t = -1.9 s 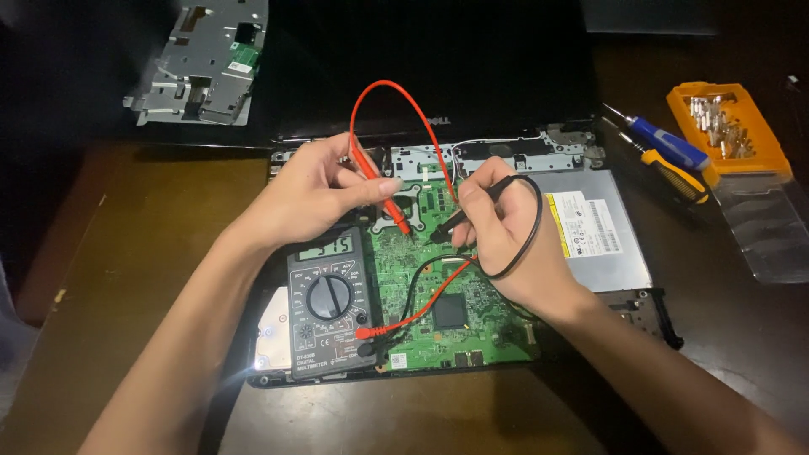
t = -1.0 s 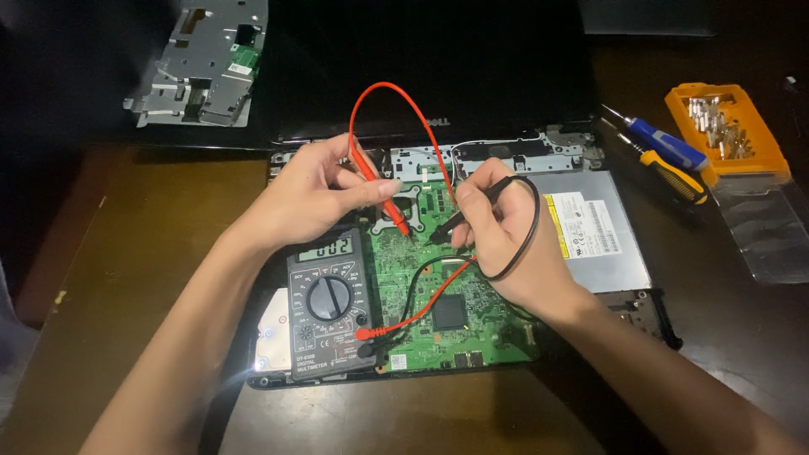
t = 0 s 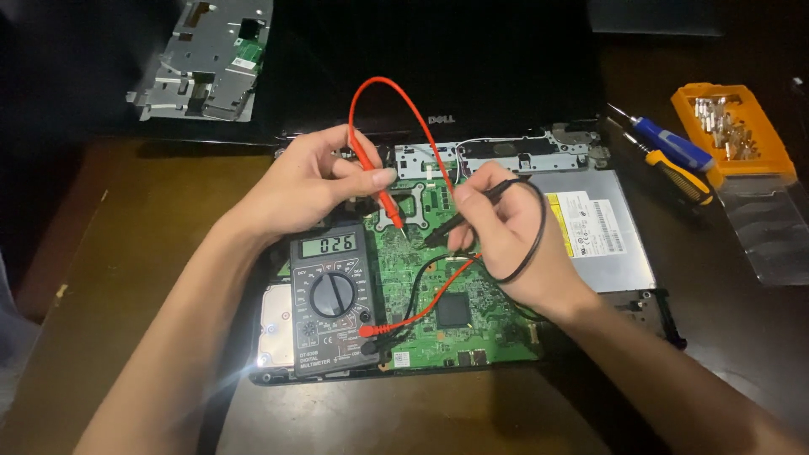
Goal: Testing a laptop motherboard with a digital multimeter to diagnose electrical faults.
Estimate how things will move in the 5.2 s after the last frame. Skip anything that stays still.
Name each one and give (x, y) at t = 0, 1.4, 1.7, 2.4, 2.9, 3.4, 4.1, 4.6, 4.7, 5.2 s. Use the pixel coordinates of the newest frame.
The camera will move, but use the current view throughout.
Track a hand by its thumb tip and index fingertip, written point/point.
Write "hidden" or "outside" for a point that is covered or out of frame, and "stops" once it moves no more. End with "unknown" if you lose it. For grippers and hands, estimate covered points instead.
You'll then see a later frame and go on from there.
red multimeter probe: (379, 186) (382, 192) (380, 191) (380, 190) (380, 190) (379, 190) (378, 193) (378, 198) stops
black multimeter probe: (464, 214) (462, 219) (462, 218) (452, 223) (451, 224) (451, 224) (444, 233) stops
left hand: (387, 184)/(383, 171) (393, 201)/(392, 182) (390, 199)/(389, 182) (390, 197)/(389, 178) (391, 196)/(389, 178) (392, 198)/(389, 179) (390, 199)/(389, 181) (388, 205)/(390, 185) (389, 206)/(390, 186) (392, 210)/(392, 191)
right hand: (465, 187)/(454, 215) (458, 196)/(456, 227) (458, 194)/(454, 226) (446, 201)/(444, 226) (440, 206)/(443, 230) (440, 208)/(442, 229) (435, 214)/(438, 237) stops

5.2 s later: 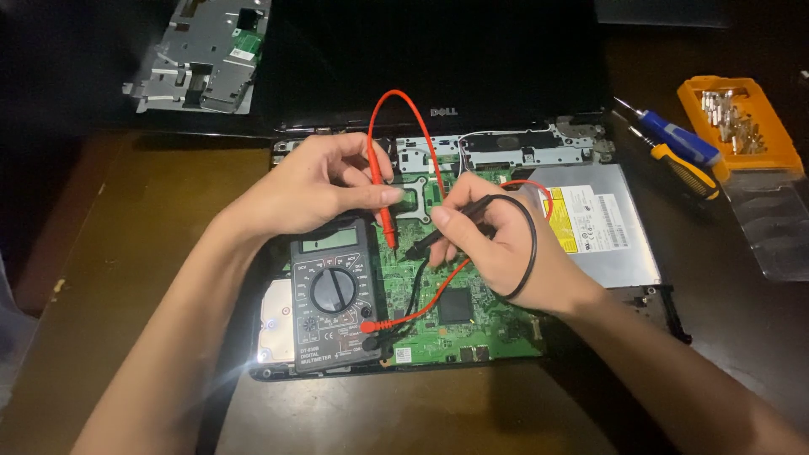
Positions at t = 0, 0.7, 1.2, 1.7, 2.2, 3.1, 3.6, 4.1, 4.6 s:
red multimeter probe: (382, 197) (382, 199) (382, 199) (376, 187) (366, 180) (370, 185) stops
left hand: (392, 204)/(393, 185) (398, 207)/(394, 191) (400, 208)/(395, 194) (389, 193)/(385, 178) (375, 185)/(374, 168) (382, 192)/(379, 176) stops
right hand: (435, 211)/(442, 237) (436, 210)/(441, 238) (435, 211)/(442, 238) (437, 204)/(441, 229) (437, 199)/(438, 221) (433, 209)/(435, 239) (437, 203)/(438, 230) stops

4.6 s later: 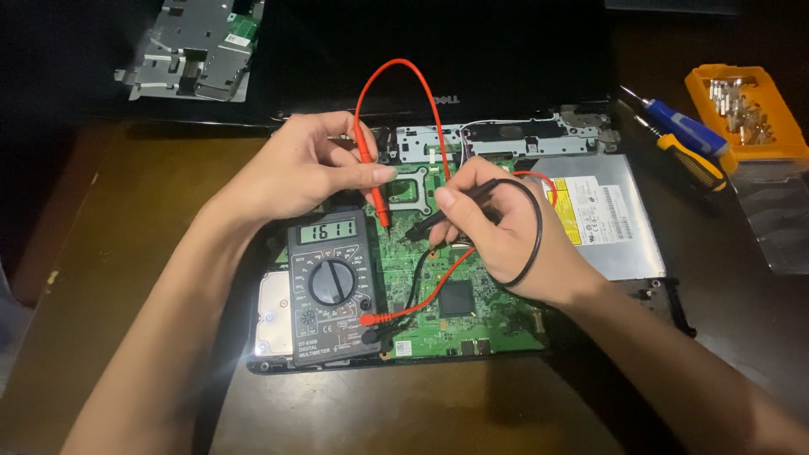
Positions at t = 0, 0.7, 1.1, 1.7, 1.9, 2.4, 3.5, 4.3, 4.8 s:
left hand: (382, 181)/(378, 164) (382, 182)/(379, 165) (383, 182)/(379, 164) (384, 181)/(380, 163) (384, 181)/(380, 164) (383, 181)/(379, 164) (384, 181)/(380, 165) (384, 180)/(380, 163) (383, 160)/(379, 151)

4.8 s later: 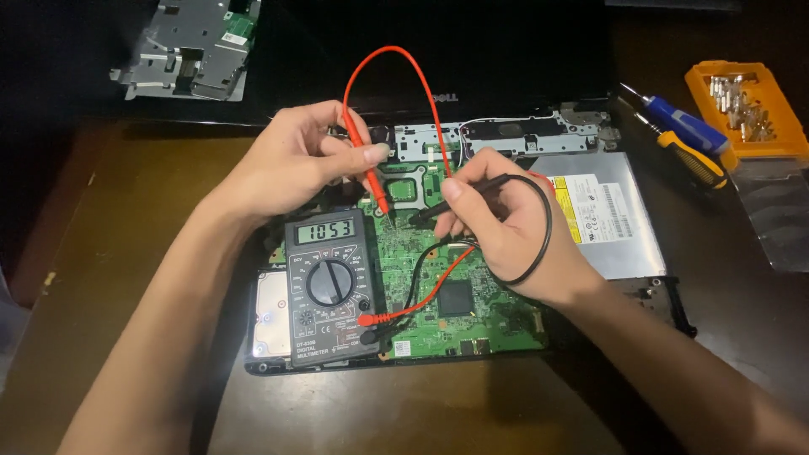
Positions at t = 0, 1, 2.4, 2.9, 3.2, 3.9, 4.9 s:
left hand: (380, 159)/(376, 149) (389, 147)/(363, 140) (394, 162)/(371, 154) (396, 167)/(376, 156) (395, 167)/(375, 155) (396, 167)/(376, 156) (385, 164)/(366, 154)
right hand: (447, 181)/(446, 205) (449, 179)/(454, 202) (447, 185)/(455, 206) (446, 185)/(453, 206) (445, 184)/(453, 207) (445, 185)/(453, 208) (438, 198)/(442, 215)

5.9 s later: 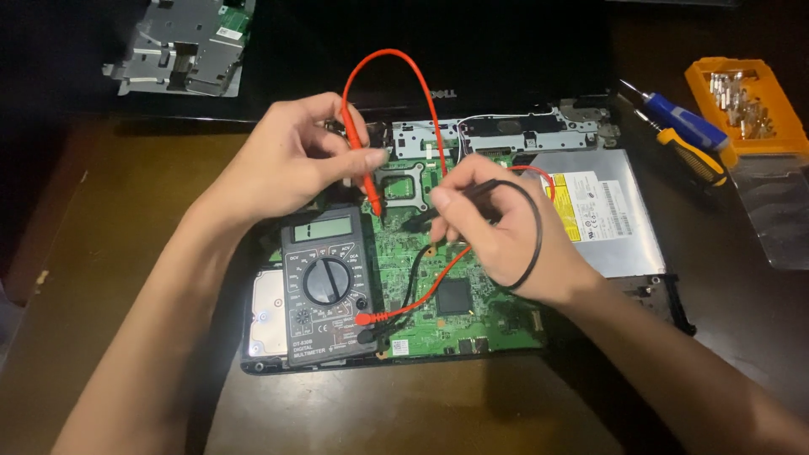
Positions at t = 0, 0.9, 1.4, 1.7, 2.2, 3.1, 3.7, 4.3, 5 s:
red multimeter probe: (360, 162) (352, 136) stops
black multimeter probe: (446, 206) (451, 187) stops
left hand: (382, 158)/(358, 149) (374, 129)/(343, 123) stops
right hand: (438, 191)/(439, 209) (440, 177)/(443, 193) stops

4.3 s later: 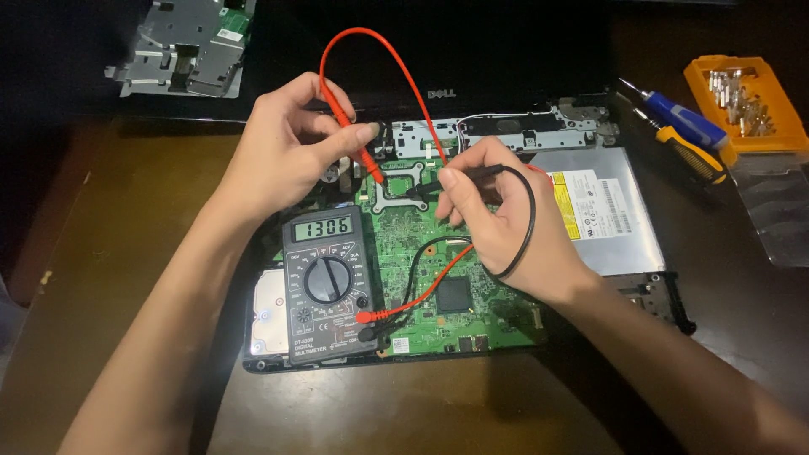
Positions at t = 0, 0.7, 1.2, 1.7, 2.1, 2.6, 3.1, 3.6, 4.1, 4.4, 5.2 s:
right hand: (444, 173)/(447, 189) (444, 172)/(446, 188) (443, 173)/(447, 189) (442, 174)/(446, 189) (441, 174)/(445, 190) (460, 162)/(456, 179) stops

